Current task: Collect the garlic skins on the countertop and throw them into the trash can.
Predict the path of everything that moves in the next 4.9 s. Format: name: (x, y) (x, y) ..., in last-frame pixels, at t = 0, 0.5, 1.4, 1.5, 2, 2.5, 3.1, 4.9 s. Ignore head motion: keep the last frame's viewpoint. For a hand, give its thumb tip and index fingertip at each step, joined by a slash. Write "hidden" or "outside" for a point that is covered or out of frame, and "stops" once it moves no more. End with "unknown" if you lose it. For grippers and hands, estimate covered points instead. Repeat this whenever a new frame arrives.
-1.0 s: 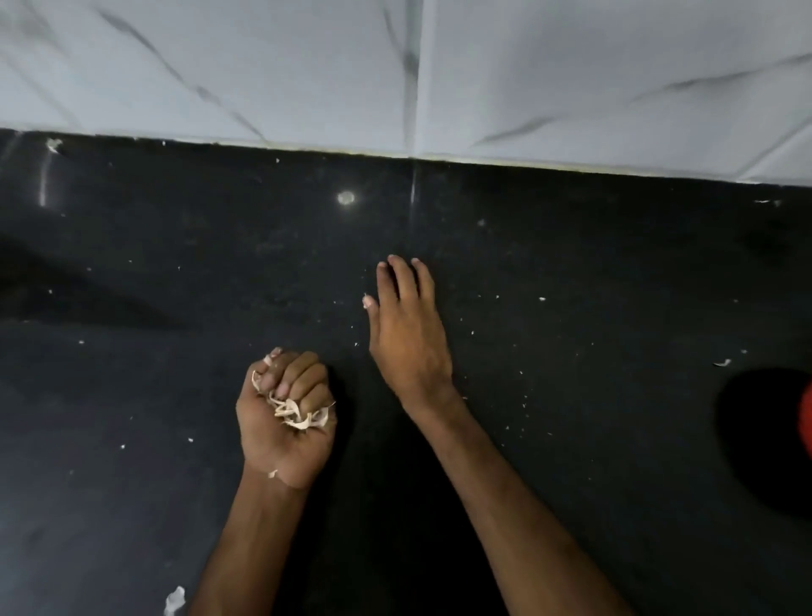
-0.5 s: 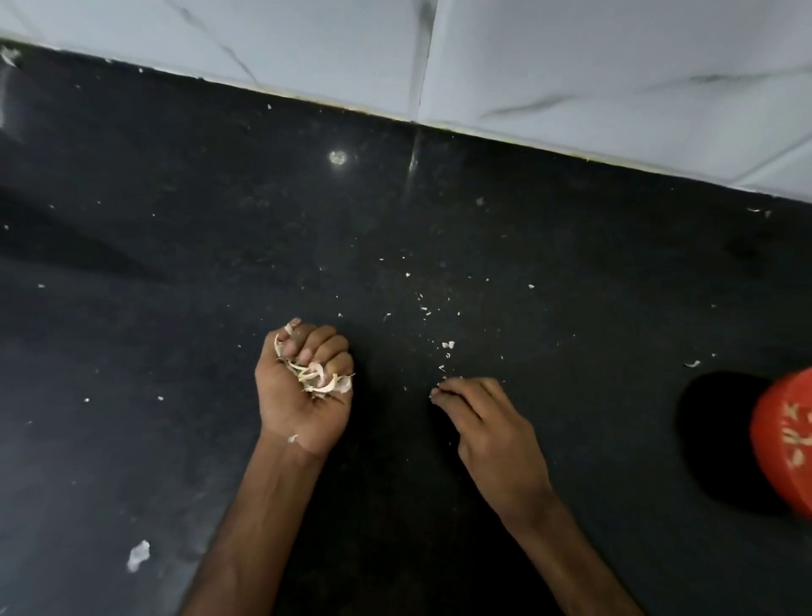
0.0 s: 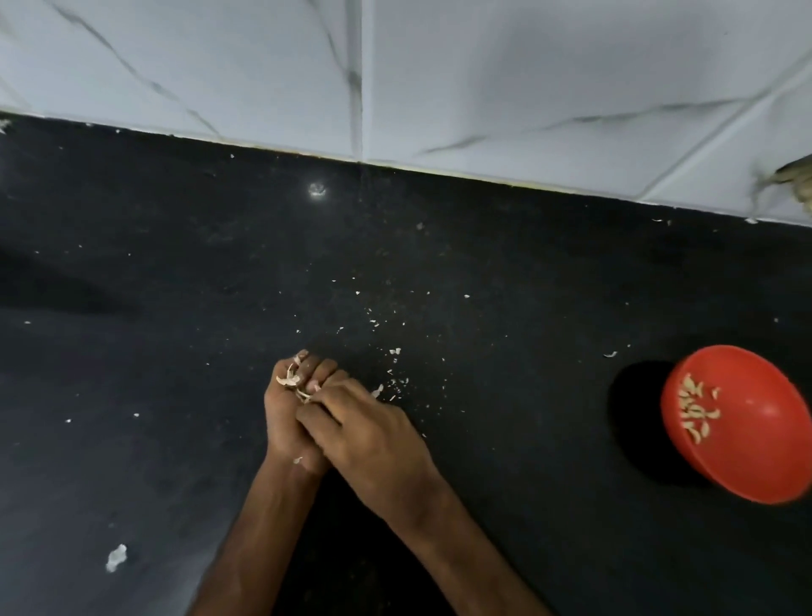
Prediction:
bunch of garlic skins: (299, 386) (248, 434) (312, 436) (321, 440) (242, 460) (211, 470) (238, 486) outside
small garlic skin flakes: (390, 378) (390, 378) (390, 378) (390, 378) (390, 378) (411, 436) (446, 534) hidden
left hand: (310, 354)/(297, 385) (266, 366)/(260, 386) (315, 365)/(301, 388) (320, 366)/(310, 387) (270, 375)/(248, 400) (252, 383)/(230, 407) (276, 388)/(254, 416) outside
right hand: (309, 429)/(306, 419) (368, 484)/(439, 409) (478, 446)/(452, 423) (548, 409)/(532, 390) (501, 335)/(485, 306) (434, 429)/(406, 418) (453, 554)/(437, 533) outside

